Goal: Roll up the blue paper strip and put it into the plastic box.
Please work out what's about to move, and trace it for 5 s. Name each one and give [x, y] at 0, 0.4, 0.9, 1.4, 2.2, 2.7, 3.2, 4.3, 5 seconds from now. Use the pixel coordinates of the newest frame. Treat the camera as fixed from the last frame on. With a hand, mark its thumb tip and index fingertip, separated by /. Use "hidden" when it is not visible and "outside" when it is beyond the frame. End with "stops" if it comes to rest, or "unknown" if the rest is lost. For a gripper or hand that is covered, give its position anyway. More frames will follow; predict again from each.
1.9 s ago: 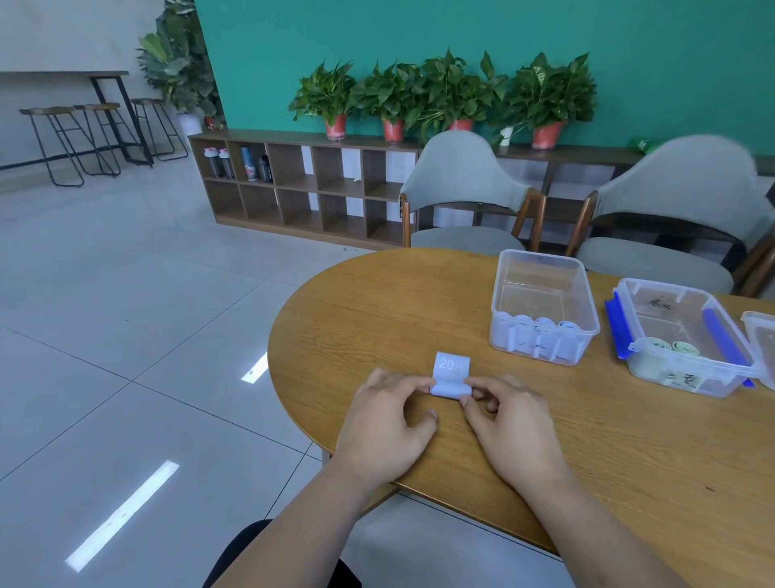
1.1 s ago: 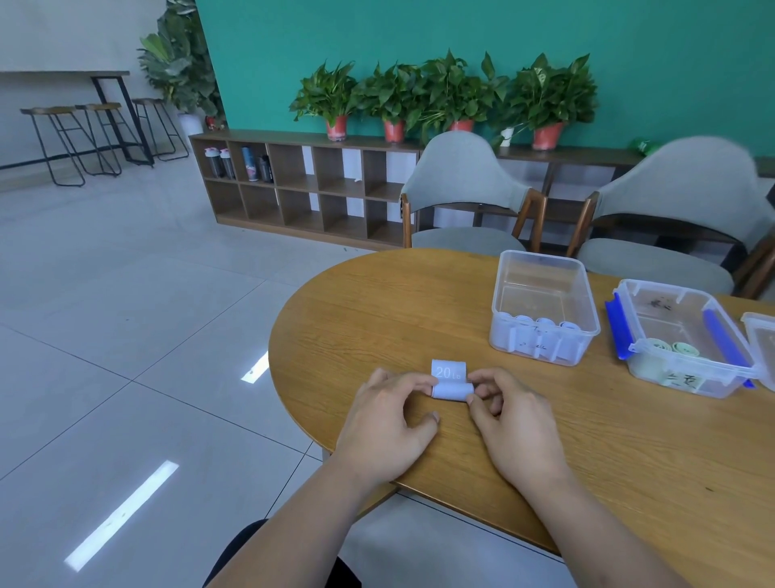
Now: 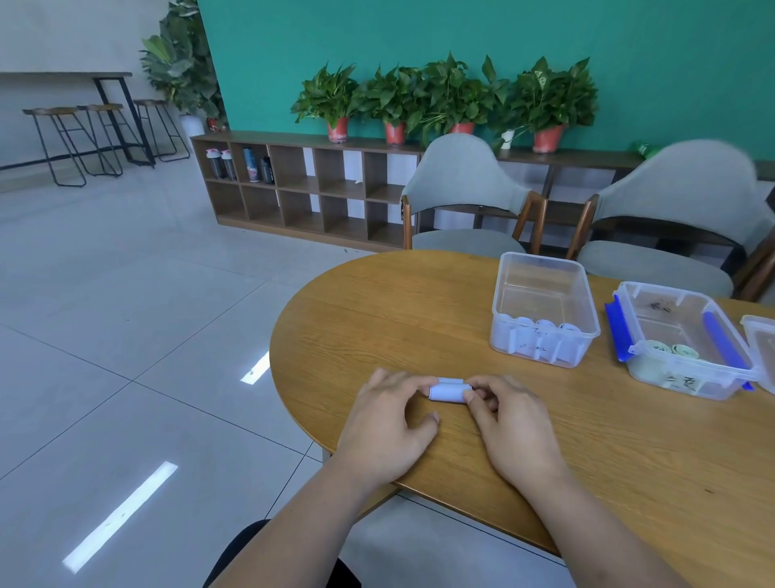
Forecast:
blue paper strip: [449, 390] [448, 389] [445, 393] [446, 396] [449, 398] [453, 401] [490, 395] [585, 313] [558, 259]
left hand: [436, 411]/[439, 377] [437, 409]/[437, 371] [444, 403]/[437, 387] [443, 407]/[445, 380] [437, 409]/[447, 385] [443, 384]/[445, 384] [488, 382]/[471, 382] [572, 299]/[560, 304] [550, 254]/[543, 259]
right hand: [469, 394]/[467, 385] [464, 398]/[465, 384] [456, 407]/[453, 375] [451, 405]/[453, 396] [445, 411]/[454, 393] [453, 411]/[457, 397] [491, 415]/[495, 368] [603, 315]/[584, 275] [567, 273]/[553, 242]

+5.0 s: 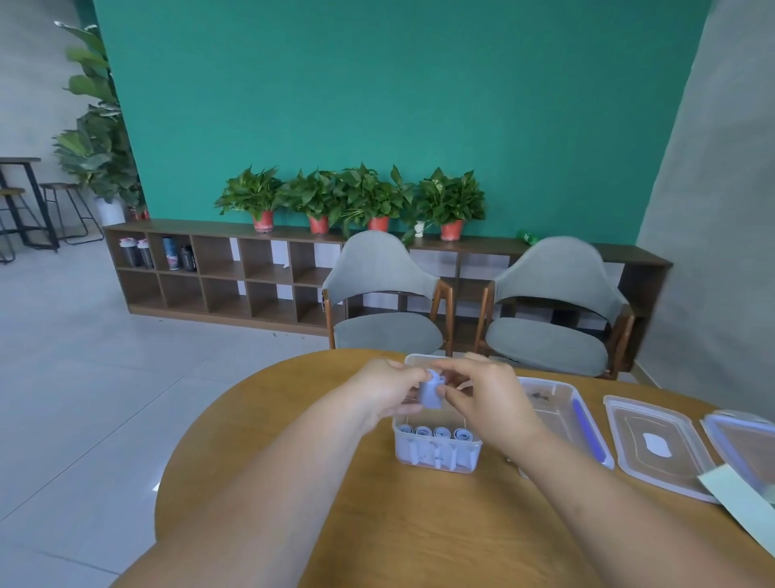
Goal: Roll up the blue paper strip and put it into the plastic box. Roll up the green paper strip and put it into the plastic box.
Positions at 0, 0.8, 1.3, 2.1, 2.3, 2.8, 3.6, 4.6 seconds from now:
blue paper strip: [431, 388] [413, 409] [406, 418] stops
left hand: [430, 376]/[426, 380] [418, 447]/[405, 389] [420, 441]/[406, 392] [421, 441]/[403, 393] [421, 442]/[405, 391] [421, 441]/[409, 378] [427, 436]/[412, 370] outside/[721, 533]
right hand: [445, 394]/[430, 367] [422, 406]/[411, 404] [421, 427]/[409, 416] [409, 423]/[405, 417] [411, 419]/[404, 416] [411, 416]/[413, 418] [440, 392]/[431, 400] outside/[748, 574]

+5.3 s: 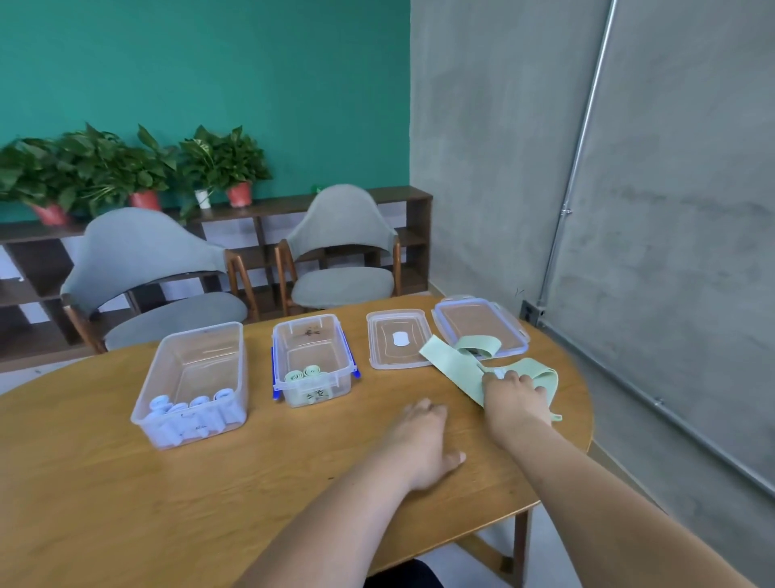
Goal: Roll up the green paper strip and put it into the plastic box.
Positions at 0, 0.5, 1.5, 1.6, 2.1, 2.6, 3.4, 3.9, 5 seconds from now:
green paper strip: [470, 378] [457, 386] [376, 364] [365, 366] [323, 363] [237, 374] [135, 435] [101, 379] [151, 456]
left hand: [464, 450]/[443, 403] [456, 419]/[440, 375] [338, 295]/[358, 289] [322, 303]/[346, 289] [242, 289]/[251, 292] [83, 280]/[127, 308] outside outside [92, 552]/[95, 539]
right hand: [505, 404]/[495, 386] [440, 366]/[449, 359] [360, 299]/[363, 300] [355, 301]/[355, 300] [269, 296]/[268, 317] [134, 310]/[129, 319] outside [17, 420]/[5, 418] [116, 537]/[111, 529]

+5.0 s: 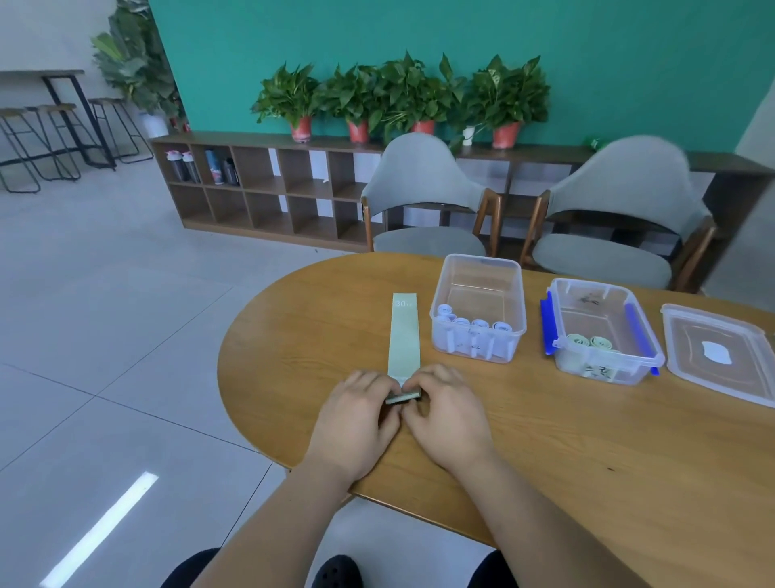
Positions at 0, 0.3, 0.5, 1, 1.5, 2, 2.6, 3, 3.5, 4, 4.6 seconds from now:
left hand: [397, 405]/[399, 396] [392, 409]/[395, 398] [391, 406]/[395, 398] [389, 408]/[395, 396] [390, 399]/[391, 396] [388, 403]/[395, 395] [393, 400]/[396, 390] [392, 397]/[396, 396] [392, 395]/[394, 392] [395, 397]/[397, 390] [391, 392]/[397, 380]

